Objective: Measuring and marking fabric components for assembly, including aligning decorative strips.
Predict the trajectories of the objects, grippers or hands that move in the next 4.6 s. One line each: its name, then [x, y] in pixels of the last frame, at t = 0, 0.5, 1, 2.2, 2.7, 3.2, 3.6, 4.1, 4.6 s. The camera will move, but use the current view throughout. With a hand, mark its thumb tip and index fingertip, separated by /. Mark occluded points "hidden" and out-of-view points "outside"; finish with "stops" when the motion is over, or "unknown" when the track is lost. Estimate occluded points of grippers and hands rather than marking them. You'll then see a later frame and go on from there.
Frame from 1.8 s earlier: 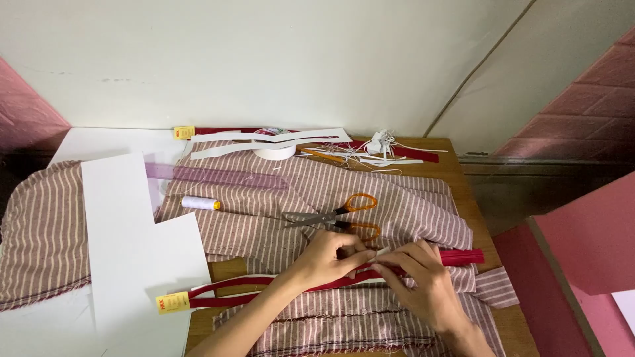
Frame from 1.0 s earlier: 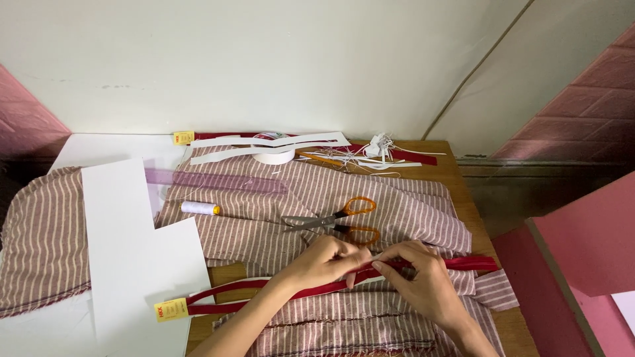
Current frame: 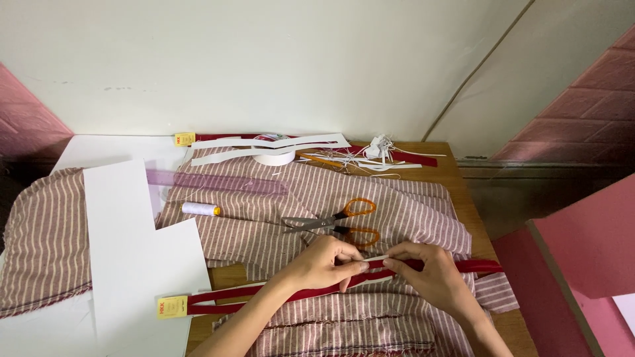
red zipper with white tape edges and yellow tag: [342, 283] [357, 274] [349, 257] [341, 255] [338, 253] [335, 273] [326, 272] [341, 321] [338, 319]
left hand: [367, 269]/[366, 274] [360, 277]/[352, 278] [303, 263]/[301, 271] [209, 279]/[221, 236] [205, 274]/[210, 239] [199, 295]/[205, 273] [193, 292]/[190, 288] [207, 351]/[213, 336] [204, 347]/[206, 344]
right hand: [389, 266]/[385, 259] [408, 260]/[406, 263] [417, 255]/[412, 253] [426, 250]/[421, 241] [429, 247]/[426, 240] [424, 270]/[422, 259] [425, 273]/[423, 266] [430, 300]/[428, 310] [418, 301]/[416, 313]

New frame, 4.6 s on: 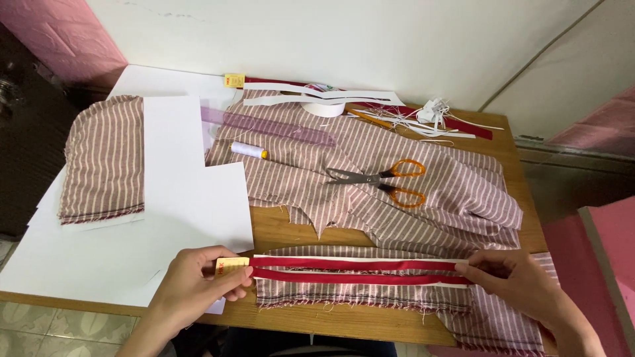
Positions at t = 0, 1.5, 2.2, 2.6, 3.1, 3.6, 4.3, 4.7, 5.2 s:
red zipper with white tape edges and yellow tag: [379, 272] [385, 270] [385, 276] [389, 272] [389, 278] [396, 274] [386, 275] stops
left hand: [252, 276]/[252, 274] [359, 303]/[361, 294] [444, 281]/[447, 275] [423, 277]/[423, 276] [354, 280]/[346, 299] [300, 283]/[299, 289] [262, 285]/[263, 283] [253, 288]/[253, 288] [241, 325]/[246, 306]
right hand: [459, 268]/[454, 280] [477, 282]/[470, 277] [467, 283]/[468, 294] [485, 285]/[479, 292] [482, 275]/[475, 284] [479, 273]/[477, 277] [479, 270]/[474, 276] [482, 273]/[479, 282] [506, 271]/[493, 265]

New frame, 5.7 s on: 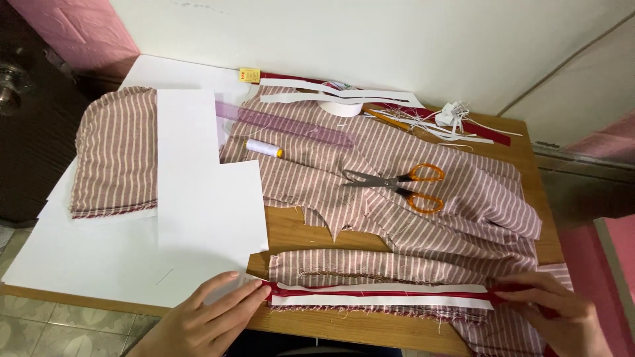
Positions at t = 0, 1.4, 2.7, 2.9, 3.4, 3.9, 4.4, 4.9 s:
red zipper with white tape edges and yellow tag: [395, 295] [390, 283] [376, 290] [378, 286] [378, 279] [380, 280] stops
left hand: [251, 320]/[263, 302] [351, 295]/[350, 290] [295, 302]/[277, 299] [284, 286]/[270, 293] [272, 282]/[255, 293] [275, 271]/[263, 286] [273, 275]/[259, 289] [270, 274]/[260, 285]
right hand: [514, 306]/[498, 294] [403, 344]/[402, 281] [416, 291]/[421, 291] [412, 289]/[420, 290] [422, 288]/[426, 282] [442, 282]/[447, 285] [432, 284]/[440, 290] [455, 282]/[445, 278]

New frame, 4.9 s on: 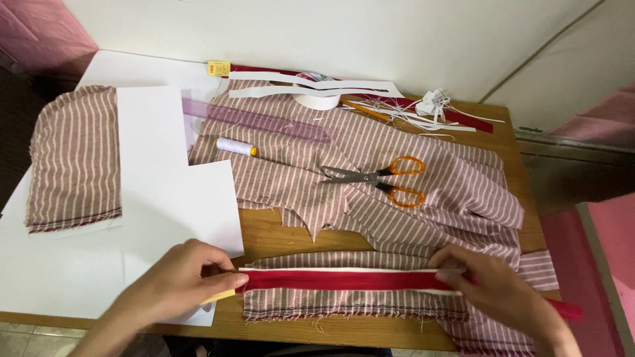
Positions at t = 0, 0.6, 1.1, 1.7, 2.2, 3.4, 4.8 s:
narrow striped fabric panel with slit: [354, 287] [354, 287] [354, 287] [355, 284] [352, 276] [344, 279] [350, 274]
left hand: [246, 282]/[237, 293] [252, 278]/[241, 292] [255, 291]/[239, 251] [275, 289]/[266, 273] [274, 266]/[271, 255] [243, 287]/[255, 280] [263, 266]/[254, 231]
right hand: [439, 278]/[430, 273] [446, 281]/[444, 284] [442, 283]/[449, 266] [411, 292]/[414, 262] [411, 287]/[413, 264] outside/[417, 284] [434, 281]/[424, 236]

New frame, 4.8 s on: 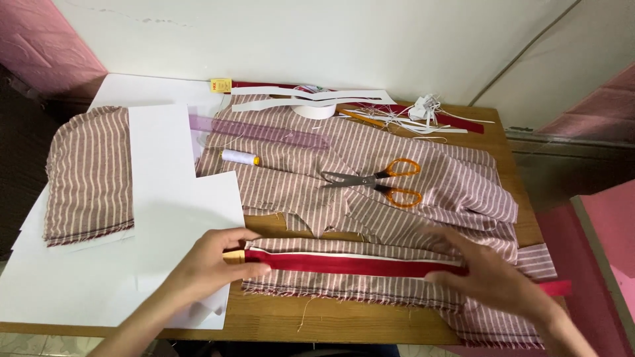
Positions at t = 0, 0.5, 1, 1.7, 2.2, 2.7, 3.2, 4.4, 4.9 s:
left hand: [268, 268]/[258, 236] [269, 274]/[257, 265] [283, 266]/[275, 263] [266, 252]/[266, 253] [268, 267]/[261, 266] [267, 267]/[271, 259] [256, 266]/[258, 254] [267, 261]/[265, 255] [293, 269]/[289, 260]
right hand: [433, 277]/[421, 234] [432, 281]/[445, 274] [432, 263]/[430, 265] [450, 273]/[453, 287] [432, 274]/[441, 290] [449, 274]/[450, 287] [442, 279]/[446, 287] [432, 279]/[436, 286] [438, 277]/[439, 285]

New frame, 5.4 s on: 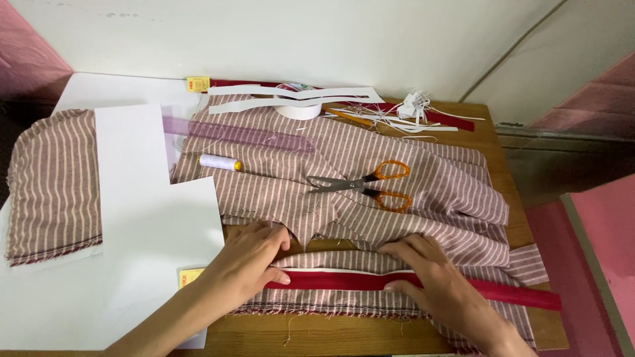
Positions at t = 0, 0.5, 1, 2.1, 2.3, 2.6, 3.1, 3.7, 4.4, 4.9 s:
red zipper with white tape edges and yellow tag: [349, 282] [357, 289] [345, 287] [352, 301] [350, 302] [351, 302] [357, 303] [354, 303] [360, 305] [361, 305]
narrow striped fabric panel with slit: [339, 285] [344, 292] [330, 297] [331, 294] [329, 296] [331, 297] [331, 296] [334, 297] stops
left hand: [287, 282]/[279, 255] [266, 284]/[274, 282] [249, 311]/[258, 304] outside/[334, 316] outside/[336, 315] [337, 353]/[333, 302] [344, 346]/[351, 302] outside/[336, 314] [248, 309]/[243, 300] [250, 313]/[241, 295]
right hand: [385, 289]/[380, 250] [408, 289]/[401, 285] [430, 313]/[418, 288] [400, 337]/[394, 309] [399, 345]/[396, 323] [417, 320]/[416, 310] [406, 320]/[405, 302] [383, 334]/[383, 319] [278, 300]/[274, 289] [288, 297]/[270, 287]

